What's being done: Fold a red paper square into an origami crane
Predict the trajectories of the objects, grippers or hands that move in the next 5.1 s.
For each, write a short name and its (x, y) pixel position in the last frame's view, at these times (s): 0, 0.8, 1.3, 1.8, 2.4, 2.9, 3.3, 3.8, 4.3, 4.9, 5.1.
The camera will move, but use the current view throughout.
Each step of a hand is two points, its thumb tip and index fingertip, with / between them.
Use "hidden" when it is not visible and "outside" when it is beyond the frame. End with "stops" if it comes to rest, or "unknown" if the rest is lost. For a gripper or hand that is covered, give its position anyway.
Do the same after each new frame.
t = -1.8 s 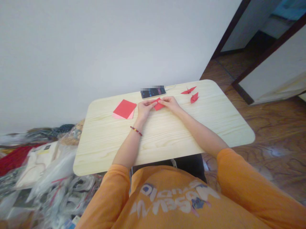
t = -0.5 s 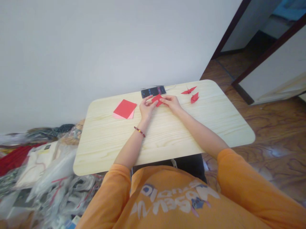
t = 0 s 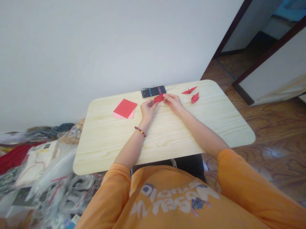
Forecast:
partly folded red origami paper: (159, 98) (160, 97) (159, 96) (157, 98) (157, 98) (156, 100) (157, 103) (160, 102) (162, 103) (161, 104) (158, 103)
left hand: (159, 103)/(158, 100) (156, 98)/(155, 96) (156, 99)/(155, 96) (157, 98)/(155, 96) (157, 99)/(155, 96) (157, 102)/(156, 94) (156, 103)/(157, 97) (158, 101)/(156, 101) (159, 104)/(160, 103) (161, 103)/(160, 101) (158, 101)/(157, 100)
right hand: (162, 94)/(163, 96) (163, 93)/(163, 96) (163, 93)/(163, 96) (162, 96)/(160, 97) (160, 99)/(160, 97) (159, 100)/(157, 97) (159, 103)/(158, 98) (159, 99)/(161, 97) (162, 100)/(163, 98) stops

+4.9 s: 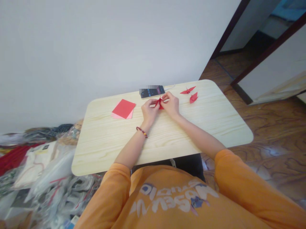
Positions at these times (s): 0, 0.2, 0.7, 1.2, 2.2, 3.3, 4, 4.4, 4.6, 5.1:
partly folded red origami paper: (160, 104) (157, 103) (153, 102) (155, 102) (158, 105) stops
left hand: (159, 103)/(159, 101) (157, 101)/(155, 100) (155, 99)/(153, 98) (158, 101)/(154, 97) (158, 100)/(157, 100) stops
right hand: (161, 101)/(161, 99) (161, 102)/(158, 101) (157, 99)/(157, 100) (158, 101)/(160, 97) (158, 104)/(158, 102) stops

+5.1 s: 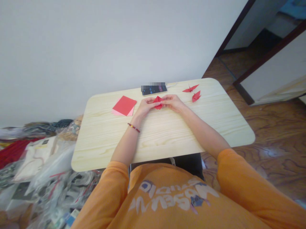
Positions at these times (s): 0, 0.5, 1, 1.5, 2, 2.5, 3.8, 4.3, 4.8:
left hand: (161, 103)/(159, 100) (162, 106)/(159, 102) (162, 108)/(160, 104) (162, 109)/(160, 105) (162, 109)/(161, 105) (162, 106)/(159, 103) stops
right hand: (159, 103)/(162, 100) (160, 102)/(160, 100) (159, 102)/(160, 101) (160, 104)/(161, 102) (159, 101)/(162, 101) (159, 102)/(161, 101) (159, 100)/(161, 101) (160, 96)/(162, 101) (158, 98)/(161, 100)

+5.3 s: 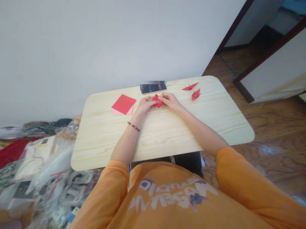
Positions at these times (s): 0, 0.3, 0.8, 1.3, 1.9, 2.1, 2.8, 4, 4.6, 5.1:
partly folded red origami paper: (157, 101) (157, 100) (156, 101) (156, 100) (156, 104) (157, 105) (157, 109) (155, 98) (157, 100) (161, 99)
left hand: (160, 102)/(157, 99) (159, 101)/(155, 97) (158, 101)/(154, 98) (157, 100)/(153, 97) (158, 106)/(156, 100) (158, 107)/(156, 102) (159, 111)/(158, 104) (156, 98)/(152, 93) (157, 98)/(156, 93) (160, 98)/(159, 95)
right hand: (157, 97)/(161, 102) (157, 98)/(162, 102) (157, 101)/(160, 102) (157, 99)/(160, 100) (158, 105)/(160, 105) (158, 107)/(160, 106) (160, 100)/(162, 102) (155, 98)/(157, 100) (158, 101)/(159, 97) (159, 96)/(162, 94)

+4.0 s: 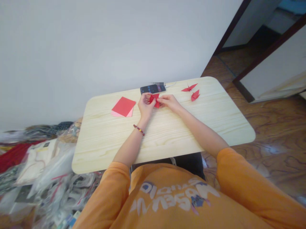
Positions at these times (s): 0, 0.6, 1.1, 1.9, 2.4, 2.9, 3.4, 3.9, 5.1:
partly folded red origami paper: (154, 100) (157, 102) (161, 101) (161, 102) stops
left hand: (156, 99)/(152, 95) (156, 100)/(156, 95) (160, 100)/(158, 97) (161, 100)/(159, 100) stops
right hand: (155, 99)/(157, 101) (158, 103)/(159, 99) (159, 98)/(162, 96) (159, 95)/(161, 97) stops

